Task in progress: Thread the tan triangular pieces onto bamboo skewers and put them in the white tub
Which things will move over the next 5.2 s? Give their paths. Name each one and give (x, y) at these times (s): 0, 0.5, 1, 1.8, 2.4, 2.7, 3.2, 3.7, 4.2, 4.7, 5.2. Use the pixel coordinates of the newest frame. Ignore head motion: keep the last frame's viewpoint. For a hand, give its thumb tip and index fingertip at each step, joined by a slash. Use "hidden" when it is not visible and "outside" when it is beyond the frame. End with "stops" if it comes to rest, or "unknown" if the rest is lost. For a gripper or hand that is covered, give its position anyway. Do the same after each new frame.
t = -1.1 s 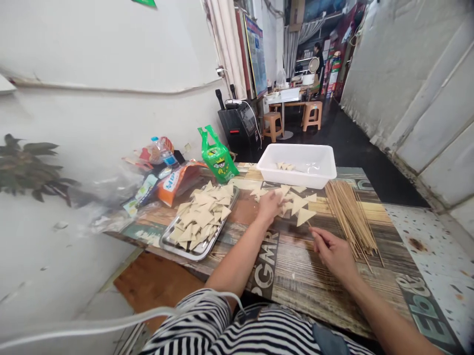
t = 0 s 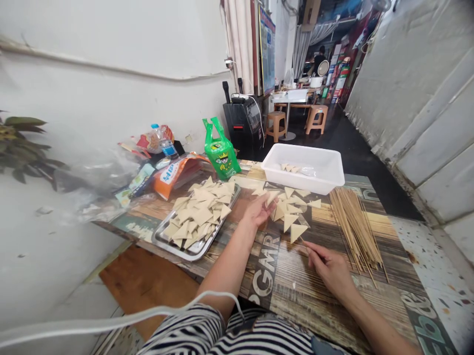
bamboo skewer with tan triangles: (298, 234) (297, 234) (299, 234) (311, 224) (303, 170) hidden hidden hidden hidden hidden hidden
tan triangular piece: (272, 197) (275, 201) (281, 201) (295, 196) hidden hidden hidden hidden hidden hidden hidden
bamboo skewer: hidden hidden hidden hidden hidden hidden hidden hidden (344, 230) (299, 234) (299, 230)
left hand: (269, 194)/(272, 193) (273, 197)/(274, 196) (279, 200)/(280, 200) (278, 198)/(278, 197) (284, 217)/(284, 206) (282, 215)/(282, 205) (279, 214)/(281, 208) (283, 205)/(280, 198) (281, 204)/(281, 202) stops
right hand: (309, 250)/(302, 244) (309, 250)/(301, 244) (309, 248)/(302, 244) (320, 241)/(314, 234) (311, 169)/(314, 168) (298, 167)/(299, 166) (363, 217)/(371, 223) (363, 227)/(373, 233) (339, 230)/(336, 228) (308, 248)/(300, 241) (309, 247)/(301, 241)

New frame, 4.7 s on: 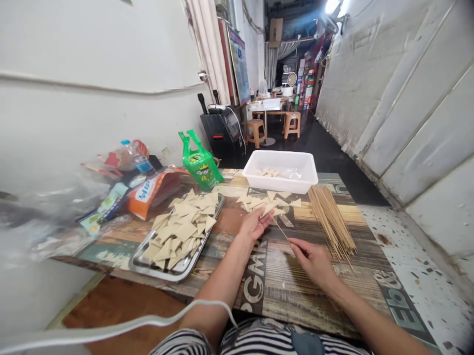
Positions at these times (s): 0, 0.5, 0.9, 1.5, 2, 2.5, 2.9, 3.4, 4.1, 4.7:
bamboo skewer: (284, 234) (283, 230) (284, 230) (286, 230) (287, 229) (289, 230) (297, 227) (300, 227) (297, 229) (289, 238)
tan triangular piece: (268, 209) (269, 210) (272, 211) (275, 211) (278, 214) (281, 214) (292, 218) (294, 218) (290, 221) (282, 232)
left hand: (264, 208)/(266, 207) (266, 208)/(267, 207) (270, 209)/(269, 209) (271, 207)/(271, 209) (275, 210)/(276, 211) (278, 209)/(279, 210) (282, 212)/(281, 208) (274, 221)/(273, 215) (267, 207)/(266, 204) (255, 202)/(254, 201)
right hand: (293, 245)/(286, 241) (294, 245)/(286, 240) (294, 244)/(287, 240) (294, 242)/(288, 238) (294, 242)/(289, 241) (295, 239)/(289, 239) (300, 233)/(295, 233) (303, 233)/(297, 233) (300, 237)/(294, 238) (293, 244)/(287, 247)

